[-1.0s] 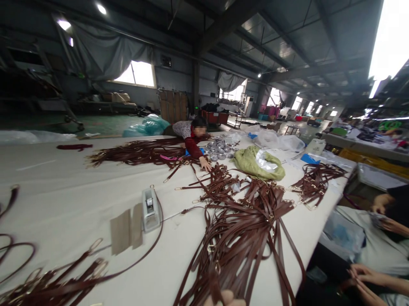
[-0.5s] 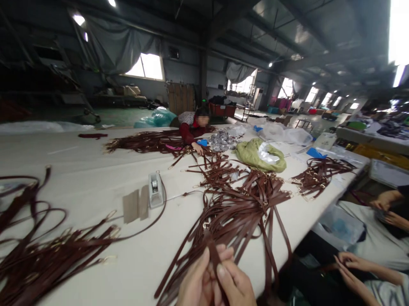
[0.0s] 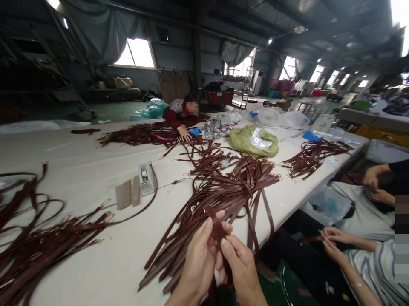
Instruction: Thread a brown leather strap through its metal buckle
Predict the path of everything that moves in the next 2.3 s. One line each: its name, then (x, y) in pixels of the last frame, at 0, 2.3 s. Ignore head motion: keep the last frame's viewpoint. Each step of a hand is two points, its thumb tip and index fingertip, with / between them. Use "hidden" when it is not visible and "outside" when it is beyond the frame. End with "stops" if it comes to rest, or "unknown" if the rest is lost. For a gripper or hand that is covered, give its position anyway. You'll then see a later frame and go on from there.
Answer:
brown leather strap with metal buckle: (218, 231) (227, 230)
left hand: (212, 219)/(220, 213) (235, 234)/(250, 246)
right hand: (224, 241)/(219, 257) (240, 255)/(230, 235)

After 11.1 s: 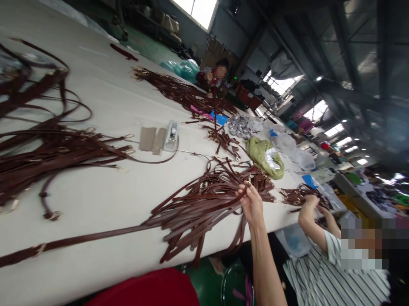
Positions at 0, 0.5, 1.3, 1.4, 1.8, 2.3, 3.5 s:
brown leather strap with metal buckle: (102, 235) (77, 247) outside outside outside hidden hidden
right hand: (250, 188)/(249, 184) (224, 190)/(226, 187) outside outside outside outside unknown

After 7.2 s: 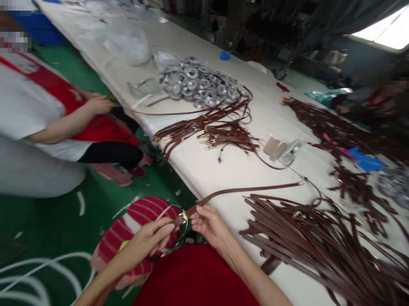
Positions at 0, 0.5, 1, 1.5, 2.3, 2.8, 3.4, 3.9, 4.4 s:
brown leather strap with metal buckle: (187, 216) (165, 235) (137, 249) (135, 246) (142, 238) (147, 234) (148, 232) (143, 236) (152, 226)
right hand: (196, 208)/(195, 215) (177, 233)/(170, 226) (155, 242)/(147, 237) (154, 243)/(141, 239) (158, 240)/(147, 236) (162, 233)/(154, 232) (148, 241)/(148, 228) (144, 245)/(144, 232) (152, 230)/(157, 227)

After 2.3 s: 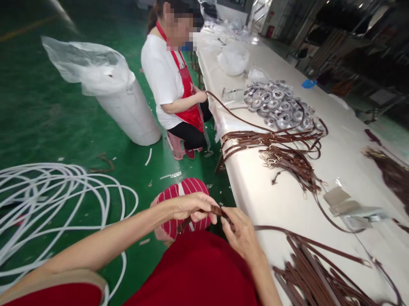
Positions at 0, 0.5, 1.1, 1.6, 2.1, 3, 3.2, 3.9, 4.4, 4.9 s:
brown leather strap with metal buckle: (218, 211) (220, 209) (220, 208) (210, 209) (222, 205) (237, 203) (238, 210) (234, 193) (236, 189) (236, 194)
left hand: (213, 212)/(219, 215) (218, 209)/(220, 214) (218, 207)/(217, 212) (227, 203)/(216, 206) (225, 207)/(220, 208) (212, 214)/(210, 215) (207, 219)/(205, 218) (227, 208)/(227, 206) (230, 194)/(237, 197) (236, 201)/(240, 207)
right hand: (225, 220)/(219, 211) (228, 216)/(221, 211) (219, 215)/(218, 205) (211, 216)/(210, 205) (222, 209)/(221, 208) (239, 222)/(236, 202) (233, 218)/(236, 200) (232, 211)/(226, 221) (230, 212)/(224, 217) (237, 209)/(230, 218)

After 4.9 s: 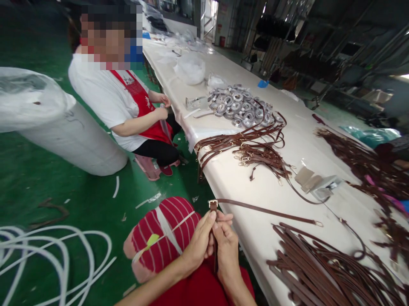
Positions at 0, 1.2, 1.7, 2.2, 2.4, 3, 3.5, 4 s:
brown leather strap with metal buckle: (213, 205) (221, 212) (227, 224) (219, 234) (216, 238) (210, 237) (208, 233) (205, 232)
left hand: (214, 212)/(221, 217) (219, 222)/(224, 218) (227, 234)/(235, 235) (219, 240)/(227, 241) (217, 243)/(226, 243) (210, 241)/(218, 242) (211, 249)/(214, 242) (204, 246)/(209, 245)
right hand: (215, 221)/(212, 233) (218, 218)/(221, 224) (231, 226)/(237, 240) (222, 239)/(232, 252) (217, 242)/(229, 253) (211, 243)/(223, 254) (211, 236)/(217, 249) (206, 242)/(207, 248)

